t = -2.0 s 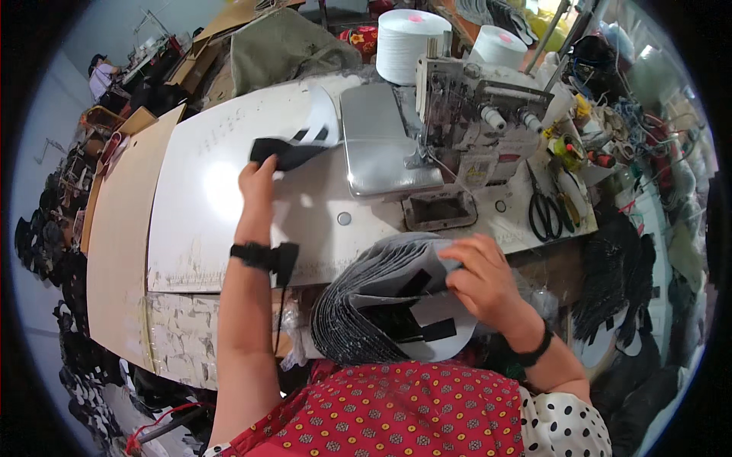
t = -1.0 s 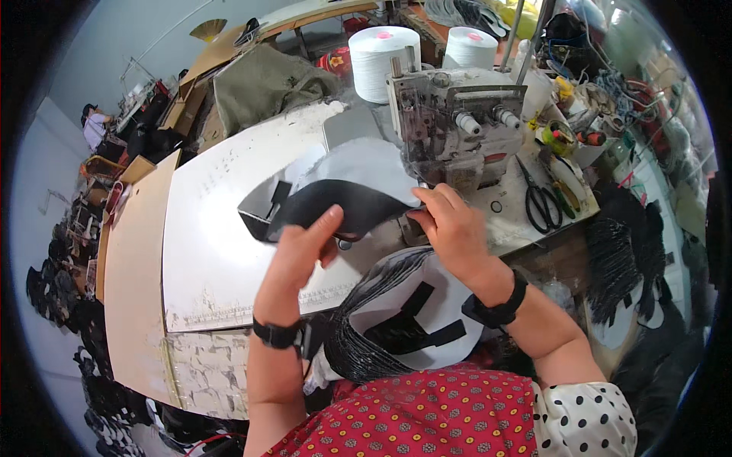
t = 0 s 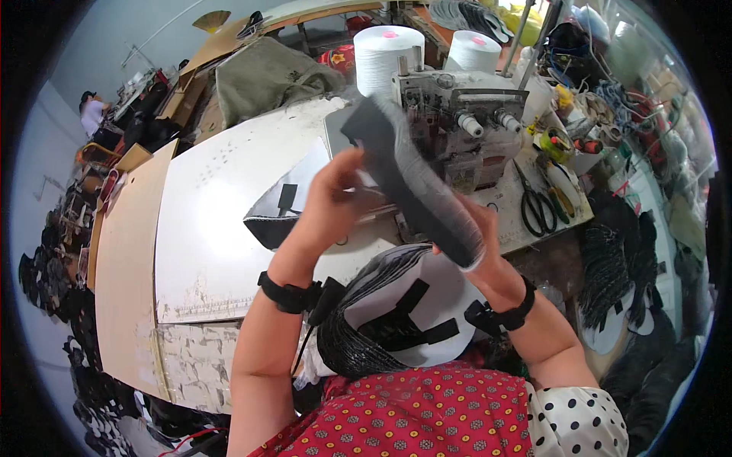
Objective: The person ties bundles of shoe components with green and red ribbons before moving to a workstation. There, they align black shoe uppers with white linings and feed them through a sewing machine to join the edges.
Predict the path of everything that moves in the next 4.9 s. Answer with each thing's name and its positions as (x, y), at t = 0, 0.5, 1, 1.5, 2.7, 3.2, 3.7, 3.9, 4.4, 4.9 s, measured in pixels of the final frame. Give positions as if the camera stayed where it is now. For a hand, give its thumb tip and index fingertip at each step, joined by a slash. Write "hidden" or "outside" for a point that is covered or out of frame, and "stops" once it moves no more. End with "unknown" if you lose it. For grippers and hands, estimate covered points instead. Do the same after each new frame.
black shoe upper with white lining: (412, 183) (353, 159) (351, 158) (282, 184) (223, 222) stops
black shoe upper with white lining: (409, 314) (409, 314) (406, 313) (414, 294) (367, 163) (430, 176) (363, 168) (347, 166) (350, 149) (289, 190)
black shoe upper with white lining: hidden hidden hidden hidden (410, 312) (410, 312) (410, 312) (410, 312) (406, 313) (404, 265)
left hand: (367, 193)/(367, 164) (309, 145)/(317, 153) (360, 185)/(358, 189) (243, 194)/(229, 194) (358, 219)/(377, 198) (372, 198)/(366, 153) (313, 148)/(329, 156) (308, 152)/(314, 162) (356, 179)/(352, 187) (265, 180)/(253, 198)
right hand: (430, 216)/(426, 206) (420, 211)/(415, 202) (433, 262)/(427, 248) (458, 243)/(467, 234) (417, 204)/(418, 198) (410, 207)/(411, 191) (423, 222)/(420, 215) (416, 207)/(415, 196) (427, 269)/(426, 255) (452, 212)/(446, 207)

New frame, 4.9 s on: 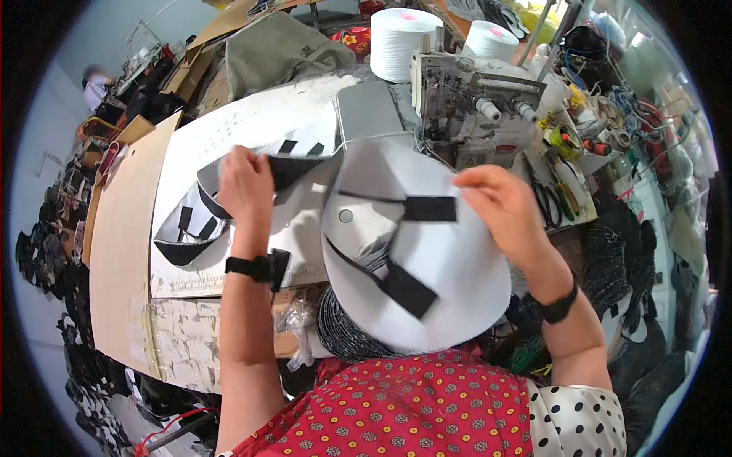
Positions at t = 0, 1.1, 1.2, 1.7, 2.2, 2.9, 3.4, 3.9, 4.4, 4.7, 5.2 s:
black shoe upper with white lining: (295, 163) (239, 179) stops
black shoe upper with white lining: (412, 246) (381, 143) (389, 130) (434, 178) (377, 135) (352, 117) (293, 151) (286, 154) stops
black shoe upper with white lining: hidden (410, 295) (410, 295) (410, 295) (410, 295) (404, 295) (403, 211) (364, 143) (387, 138) (403, 106) (385, 154)
left hand: (270, 153)/(256, 171) (367, 196)/(389, 178) (359, 193)/(376, 178) (381, 181)/(383, 145) (317, 114)/(340, 119) (338, 135)/(336, 149) (295, 145)/(297, 162) (321, 135)/(319, 156) (369, 196)/(386, 186) (358, 158)/(354, 121) (340, 134)/(354, 145)
right hand: (463, 196)/(457, 190) (427, 191)/(428, 185) (430, 192)/(430, 190) (438, 194)/(431, 184) (429, 201)/(425, 200) (427, 257)/(426, 242) (447, 176)/(439, 174) (421, 197)/(421, 176) (429, 188)/(429, 183) (419, 180)/(421, 176) (445, 211)/(433, 208)

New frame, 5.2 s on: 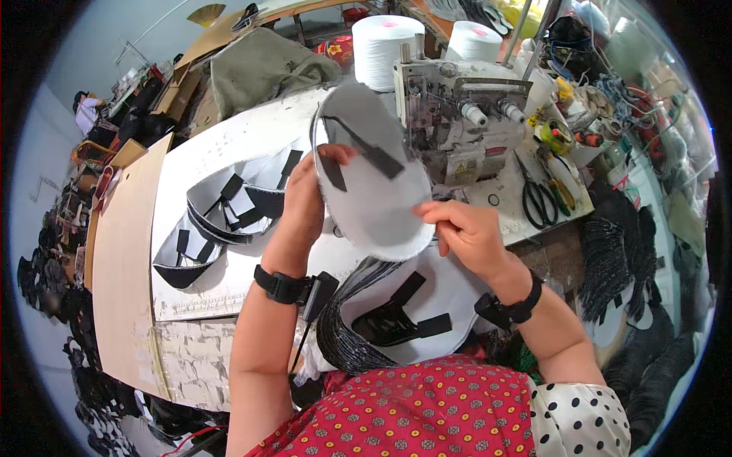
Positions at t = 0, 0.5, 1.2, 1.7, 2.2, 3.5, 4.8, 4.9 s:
black shoe upper with white lining: (372, 171) (349, 180) (280, 159) (212, 216) stops
black shoe upper with white lining: (406, 308) (406, 308) (413, 302) (364, 158) (352, 176) (345, 152) (266, 191) (266, 191)
left hand: (327, 151)/(343, 160) (328, 186)/(339, 207) (248, 176)/(240, 186) (318, 135)/(330, 144) (373, 214)/(379, 212) (303, 140)/(313, 157) (368, 280)/(374, 271) (367, 279)/(373, 269)
right hand: (438, 220)/(426, 218) (427, 192)/(425, 187) (461, 257)/(465, 248) (412, 194)/(408, 185) (424, 188)/(421, 177) (421, 200)/(417, 193) (419, 284)/(421, 266) (424, 285)/(427, 268)

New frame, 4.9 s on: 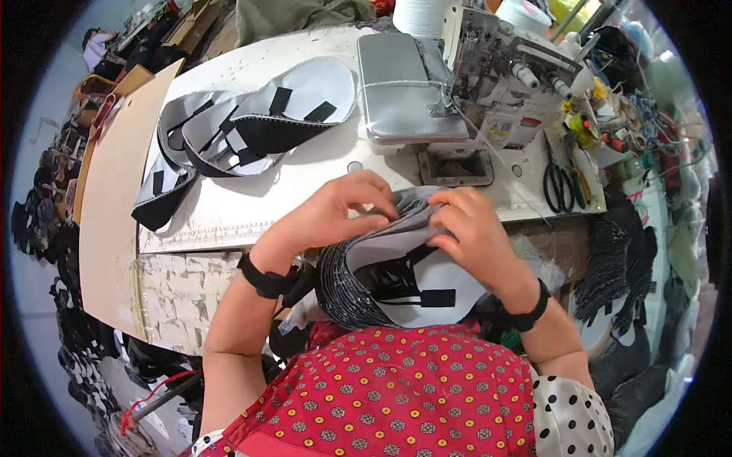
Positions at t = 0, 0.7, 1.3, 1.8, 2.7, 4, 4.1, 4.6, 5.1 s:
black shoe upper with white lining: (412, 263) (409, 95) (394, 104) (439, 55) (391, 103) (232, 120) stops
black shoe upper with white lining: hidden (414, 262) (414, 262) (414, 262) (414, 262) (387, 83) (382, 101) (435, 69) (453, 127)
left hand: (378, 224)/(387, 214) (368, 67)/(376, 78) (404, 160)/(416, 142) (392, 108)/(391, 65) (354, 113)/(360, 142) (345, 74)/(338, 96) (351, 103)/(344, 125) (376, 135)/(392, 117) (399, 116)/(403, 100)
right hand: (437, 241)/(444, 223) (443, 138)/(442, 131) (449, 141)/(456, 127) (444, 135)/(445, 129) (456, 147)/(461, 135) (436, 157)/(443, 133) (444, 154)/(451, 132) (455, 152)/(457, 149) (462, 165)/(457, 154)

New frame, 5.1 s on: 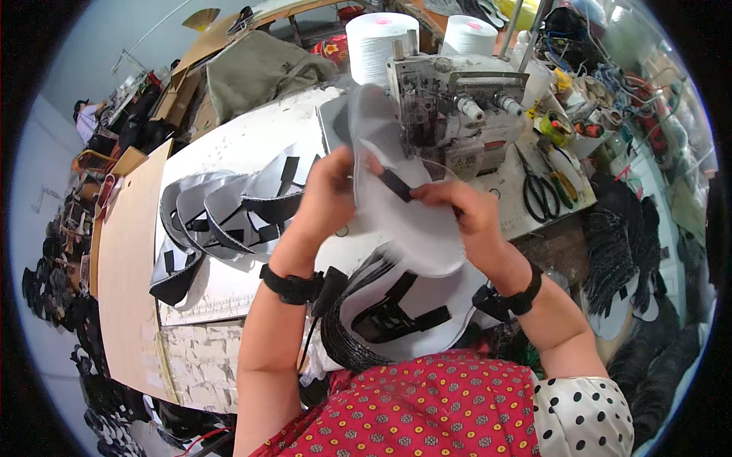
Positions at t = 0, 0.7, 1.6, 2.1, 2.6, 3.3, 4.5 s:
black shoe upper with white lining: (403, 189) (353, 172) (198, 222) stops
black shoe upper with white lining: (403, 308) (403, 308) (373, 176) (345, 175) (378, 129) (366, 158) (283, 170)
black shoe upper with white lining: hidden hidden (403, 306) (403, 306) (403, 306) (403, 306) (402, 250)
left hand: (367, 177)/(367, 162) (340, 200)/(350, 228) (302, 144)/(323, 153) (334, 189)/(338, 202) (348, 193)/(346, 165) (307, 145)/(329, 146) (251, 166)/(245, 177)
right hand: (433, 209)/(425, 202) (429, 196)/(429, 182) (420, 168)/(415, 165) (415, 198)/(418, 180) (417, 194)/(419, 192) (428, 220)/(422, 211) (443, 192)/(441, 188)

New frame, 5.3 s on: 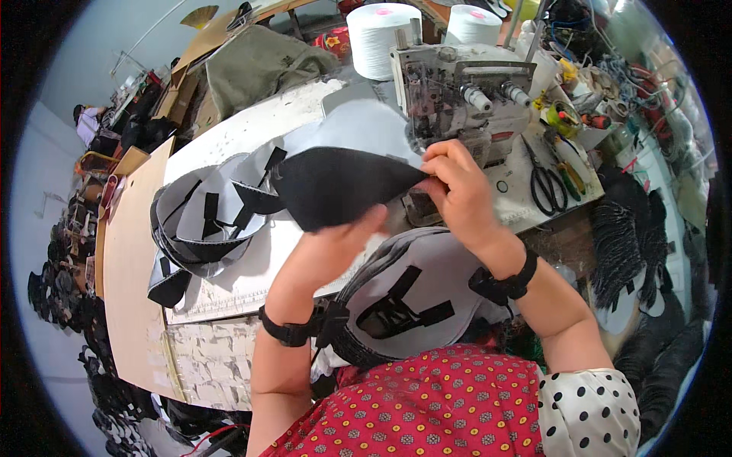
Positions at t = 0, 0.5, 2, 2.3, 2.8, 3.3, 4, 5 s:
black shoe upper with white lining: (352, 166) (379, 118) (307, 123) (282, 174) (265, 193) stops
black shoe upper with white lining: (407, 299) (407, 299) (407, 300) (411, 275) (362, 142) (362, 159) (407, 186) (348, 112)
left hand: (366, 206)/(375, 199) (349, 167)/(337, 136) (279, 156)/(277, 169) (259, 176)/(246, 184) (316, 126)/(324, 135) (385, 210)/(389, 192) (371, 162)/(370, 161) (341, 139)/(338, 156)
right hand: (423, 181)/(421, 165) (418, 179)/(419, 177) (426, 276)/(425, 260) (450, 230)/(458, 217) (413, 191)/(410, 180) (422, 183)/(425, 173) (437, 199)/(426, 190) (417, 273)/(413, 249)

